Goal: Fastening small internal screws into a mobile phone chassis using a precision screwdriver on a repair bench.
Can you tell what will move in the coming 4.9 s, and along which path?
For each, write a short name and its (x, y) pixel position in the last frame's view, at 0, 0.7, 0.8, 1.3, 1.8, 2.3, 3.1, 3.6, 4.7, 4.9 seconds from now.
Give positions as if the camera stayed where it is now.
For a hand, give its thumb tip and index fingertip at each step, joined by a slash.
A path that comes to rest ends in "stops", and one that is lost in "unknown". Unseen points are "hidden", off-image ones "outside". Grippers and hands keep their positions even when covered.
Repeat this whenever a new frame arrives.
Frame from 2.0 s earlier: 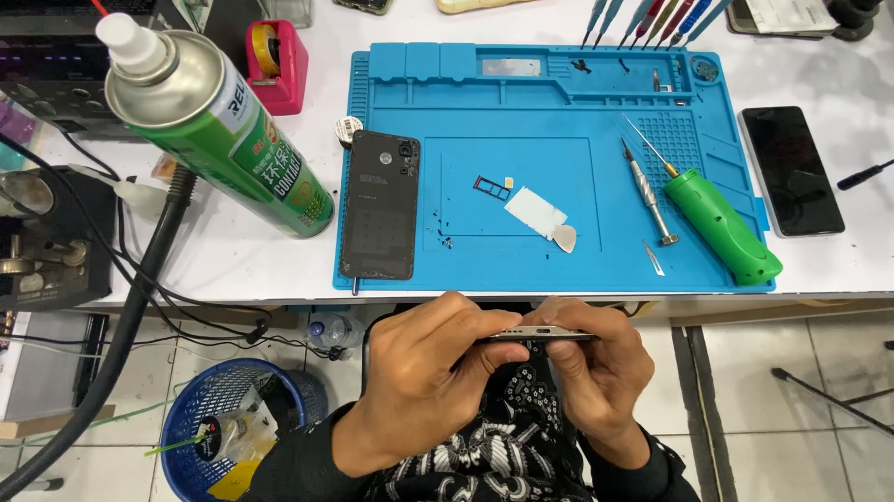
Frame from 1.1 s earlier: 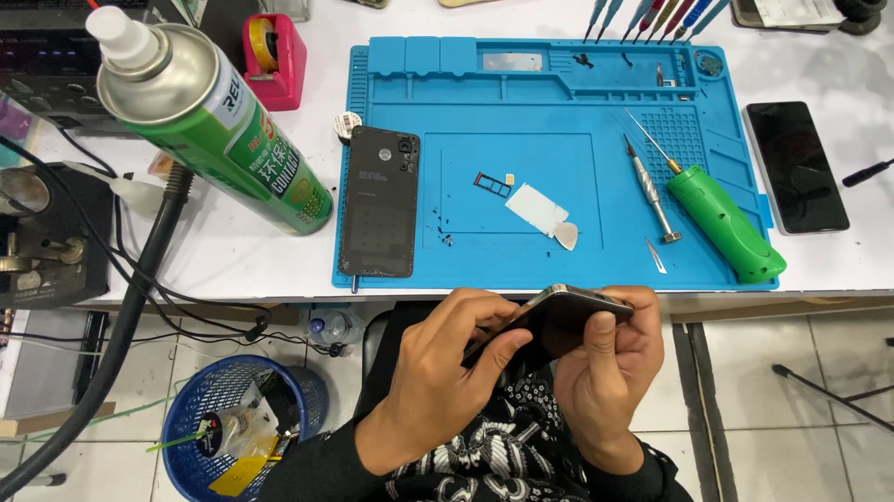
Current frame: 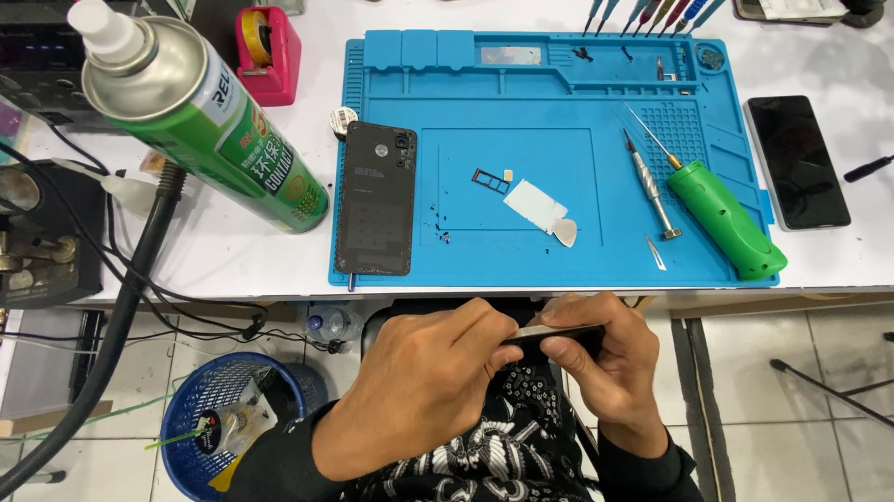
opened smartphone with exposed battery: (545, 336) (555, 336) (548, 326) (545, 331) (495, 266) (386, 279) (358, 293) (362, 295) (369, 296) (376, 303)
silver precision screwdriver: (650, 185) (650, 185) (650, 185) (650, 185) (650, 185) (648, 177) (480, 223) (473, 222) (497, 219) (509, 211)
bunch of tiny black screws: (440, 222) (440, 222) (440, 222) (440, 222) (440, 222) (440, 222) (427, 211) (419, 209) (451, 204) (468, 195)
left hand: (516, 348)/(498, 347) (512, 339)/(500, 326) (518, 337)/(493, 264) (458, 301)/(460, 284) (492, 306)/(502, 290) (371, 278)/(373, 239) (347, 293)/(350, 249) (351, 295)/(354, 252) (358, 297)/(362, 256) (365, 299)/(369, 257)
right hand: (549, 340)/(553, 323) (594, 335)/(604, 318) (601, 341)/(619, 323) (602, 353)/(626, 336) (478, 410)/(494, 355) (642, 191)/(661, 197) (481, 230)/(479, 216) (470, 231)/(467, 213) (496, 229)/(493, 213) (517, 216)/(510, 211)

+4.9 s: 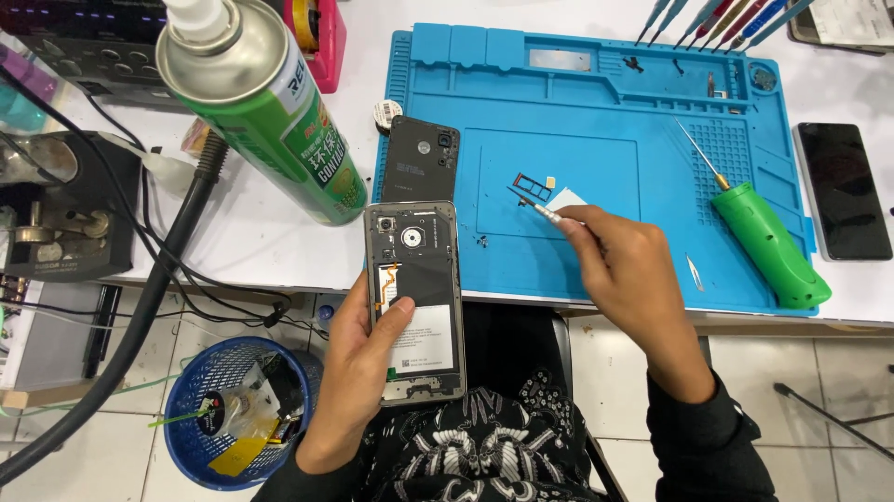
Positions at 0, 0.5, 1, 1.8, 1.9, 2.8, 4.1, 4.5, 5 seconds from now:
opened smartphone with exposed battery: (416, 303) (582, 262) (476, 243) (540, 257) (551, 254) (495, 237) (619, 238) (614, 237) (629, 225)
silver precision screwdriver: (556, 219) (721, 241) (610, 236) (712, 226) (692, 246) (834, 236) (700, 254) (696, 259) (670, 301)
white plastic card: (567, 201) (567, 201) (567, 201) (679, 178) (652, 182) (661, 159) stops
bunch of tiny black screws: (524, 201) (715, 205) (578, 206) (679, 194) (656, 219) (862, 191) (676, 218) (666, 225) (643, 258)
left hand: (408, 298)/(411, 255) (571, 289)/(547, 213) (470, 275)/(429, 207) (526, 281)/(501, 210) (538, 279)/(510, 206) (485, 272)/(442, 205) (608, 280)/(589, 201) (605, 277)/(581, 215) (630, 276)/(635, 269)
right hand: (564, 225)/(555, 218) (729, 253)/(703, 247) (585, 250)/(614, 246) (705, 225)/(735, 250) (679, 246)/(685, 238) (805, 230)/(772, 225) (703, 266)/(695, 251) (695, 268)/(693, 257) (678, 308)/(662, 307)

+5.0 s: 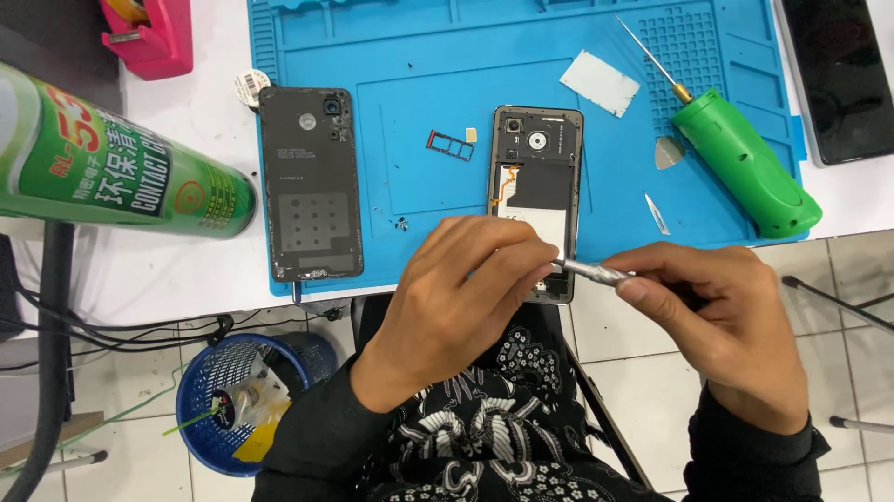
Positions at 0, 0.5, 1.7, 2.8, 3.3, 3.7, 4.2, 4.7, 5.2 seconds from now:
silver precision screwdriver: (608, 276) (595, 293) (672, 273) (632, 127) (645, 108) (624, 125) (644, 115) (648, 133) (672, 232)
bunch of tiny black screws: (566, 232) (538, 284) (577, 248) hidden hidden hidden hidden hidden (567, 242)
left hand: (545, 264)/(546, 257) (526, 286)/(523, 286) (514, 287)/(495, 190) (550, 308)/(531, 232) (552, 308)/(534, 235) (551, 308)/(535, 234) (552, 306)/(536, 237) (552, 305)/(535, 240) (548, 267)/(540, 234)
right hand: (617, 284)/(602, 281) (605, 299)/(585, 287) (656, 297)/(689, 261) (629, 138)/(658, 120) (629, 152)/(621, 47) (630, 109)/(700, 126) (657, 124)/(642, 107) (628, 155)/(656, 133) (678, 253)/(676, 227)

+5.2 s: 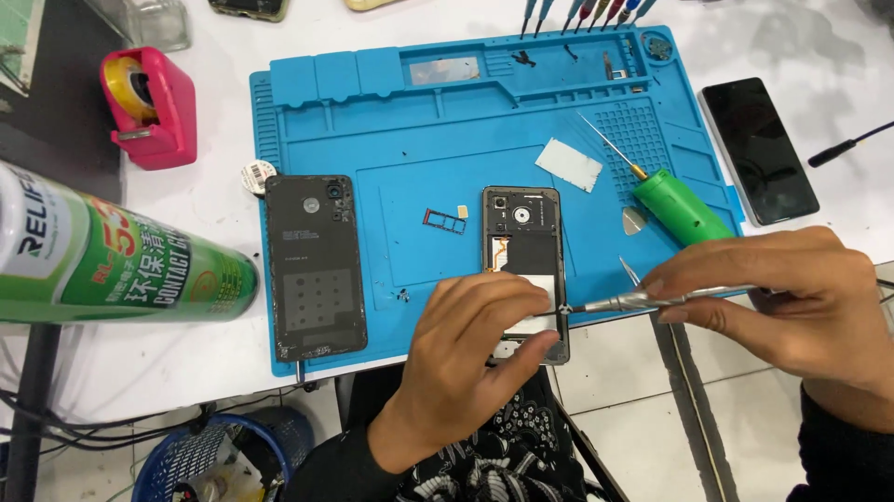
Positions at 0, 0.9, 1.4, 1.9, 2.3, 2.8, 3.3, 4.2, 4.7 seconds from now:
silver precision screwdriver: (657, 298) (628, 317) (612, 333) (617, 332) (630, 342) (623, 230) (575, 214) (575, 204) (568, 213)
bunch of tiny black screws: (566, 310) (552, 322) (544, 332) (546, 331) (543, 339) hidden hidden hidden hidden
left hand: (554, 336)/(546, 307) (536, 333)/(539, 321) (529, 338)/(535, 331) (510, 338)/(519, 326) (514, 346)/(518, 337) (543, 352)/(539, 307) (542, 351)/(533, 315) stops
right hand: (664, 317)/(659, 294) (647, 329)/(644, 323) (634, 352)/(632, 334) (640, 352)/(639, 329) (637, 358)/(635, 331) (647, 245)/(633, 229) (596, 223)/(577, 210) (574, 243)/(554, 162) (559, 247)/(574, 188)

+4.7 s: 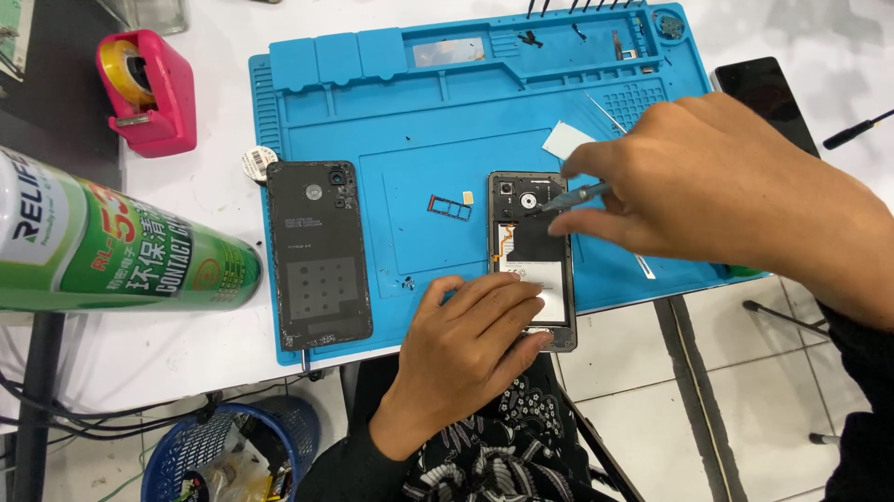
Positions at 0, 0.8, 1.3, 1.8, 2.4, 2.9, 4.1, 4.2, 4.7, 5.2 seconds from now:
silver precision screwdriver: (577, 197) (627, 230) (590, 275) (588, 296) (613, 308) (616, 309) (547, 190) (541, 193) (530, 193) (525, 193)
left hand: (547, 332)/(540, 304) (517, 312)/(506, 286) (506, 317)/(505, 295) (506, 321)/(504, 319) (494, 318)/(489, 318) (495, 318)/(491, 318) (490, 328)/(482, 347) stops
right hand: (568, 233)/(583, 171) (615, 240)/(615, 247) (577, 265)/(602, 311) (586, 294)/(591, 318) (620, 312)/(617, 312) (627, 329)/(619, 301) (575, 200)/(555, 186) (569, 200)/(549, 188) (558, 197)/(537, 187) (546, 195)/(544, 191)

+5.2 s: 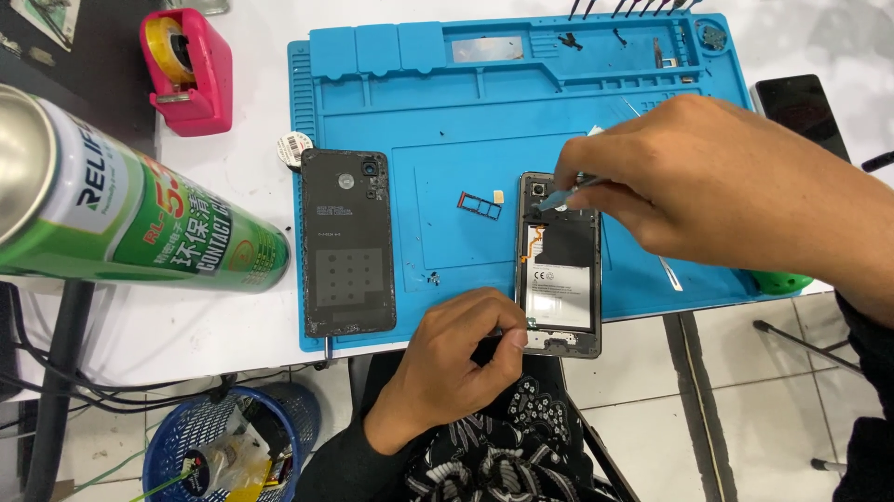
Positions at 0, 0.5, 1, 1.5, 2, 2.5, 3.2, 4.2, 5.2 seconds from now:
silver precision screwdriver: (566, 195) (576, 188) (573, 187) (554, 205) (576, 190) (572, 203) (648, 294) (691, 191) (665, 159)
left hand: (526, 331)/(514, 349) (525, 333)/(517, 350) (527, 333)/(517, 350) (527, 331)/(506, 359) (538, 339)/(516, 356) (543, 342)/(529, 349) (516, 317)/(515, 326) (533, 315)/(539, 266) (533, 318)/(542, 280)
right hand: (588, 198)/(586, 195) (562, 230)/(580, 154) (584, 206)/(562, 142) (570, 190)/(652, 197) (597, 202)/(559, 160) (572, 215)/(608, 195) (640, 317)/(638, 292) (712, 197)/(702, 189) (644, 200)/(652, 116)

